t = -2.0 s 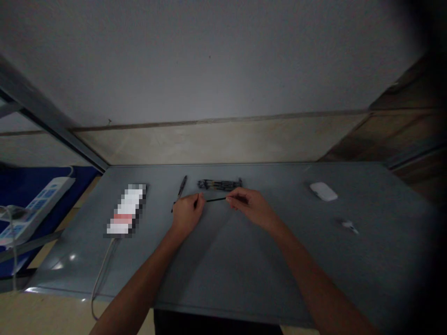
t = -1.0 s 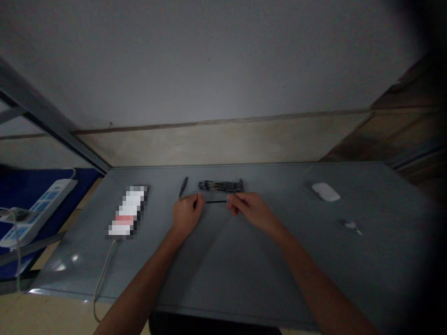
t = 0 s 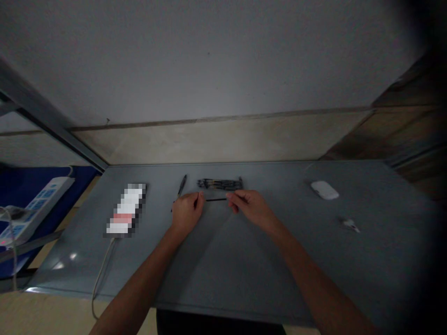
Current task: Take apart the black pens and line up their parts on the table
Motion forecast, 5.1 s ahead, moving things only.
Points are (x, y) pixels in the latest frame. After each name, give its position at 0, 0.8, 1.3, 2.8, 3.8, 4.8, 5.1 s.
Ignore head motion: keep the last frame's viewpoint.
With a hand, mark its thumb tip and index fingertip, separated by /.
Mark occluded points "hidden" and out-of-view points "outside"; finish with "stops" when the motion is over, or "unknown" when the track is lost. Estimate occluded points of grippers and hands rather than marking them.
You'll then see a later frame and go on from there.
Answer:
thin black pen refill: (217, 200) (215, 199) (213, 203) (205, 199) (209, 199) hidden hidden
black pen barrel: hidden hidden hidden (235, 182) (224, 196) (221, 204) (219, 206)
left hand: (201, 192)/(199, 205) (201, 192)/(199, 204) (216, 205)/(211, 206) (213, 198)/(201, 207) (215, 202)/(206, 205) (217, 207)/(216, 206) (220, 210)/(217, 202)
right hand: (227, 193)/(231, 207) (226, 196)/(228, 204) (219, 201)/(224, 212) (239, 187)/(234, 181) (229, 197)/(220, 195) (220, 200)/(225, 209) (220, 201)/(227, 212)

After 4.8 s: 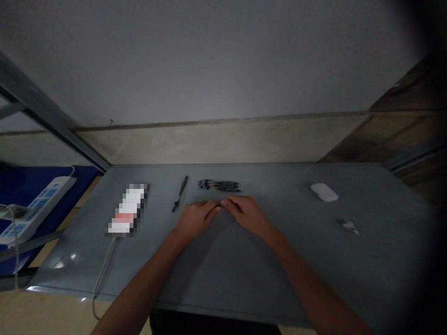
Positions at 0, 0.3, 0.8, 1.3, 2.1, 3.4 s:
black pen barrel: (222, 205) (220, 207) (220, 205) (221, 207) (191, 187) (186, 188)
white wireless earbud: (346, 224) (346, 224) (346, 224) (346, 224) (346, 224) (373, 232)
white wireless earbud: (353, 228) (353, 228) (353, 228) (353, 228) (353, 228) (383, 240)
left hand: (218, 208)/(217, 207) (221, 211)/(218, 203) (222, 212)/(217, 205) (218, 211)/(214, 208) (193, 191)/(190, 183) (190, 188)/(190, 186)
right hand: (222, 201)/(226, 210) (222, 202)/(228, 214) (222, 200)/(230, 215) (223, 197)/(232, 214) (224, 197)/(226, 211) (364, 225)/(364, 225)

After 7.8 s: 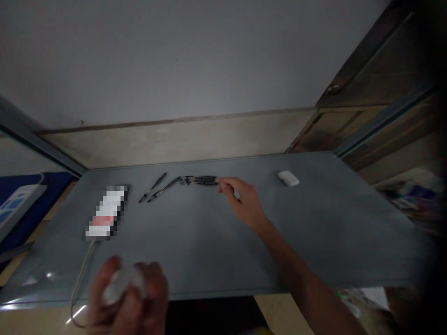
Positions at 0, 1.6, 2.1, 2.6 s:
white wireless earbud: (124, 283) (202, 306) (201, 298) (200, 290)
left hand: (154, 288)/(152, 258) (212, 314)/(209, 298) unknown

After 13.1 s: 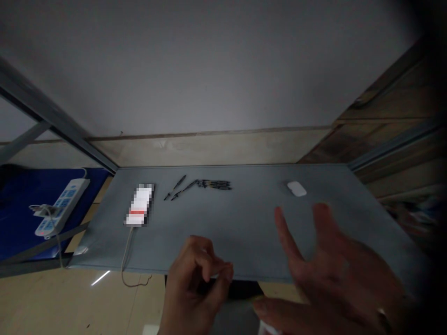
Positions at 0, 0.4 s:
left hand: (223, 269)/(204, 284) (214, 254)/(190, 257)

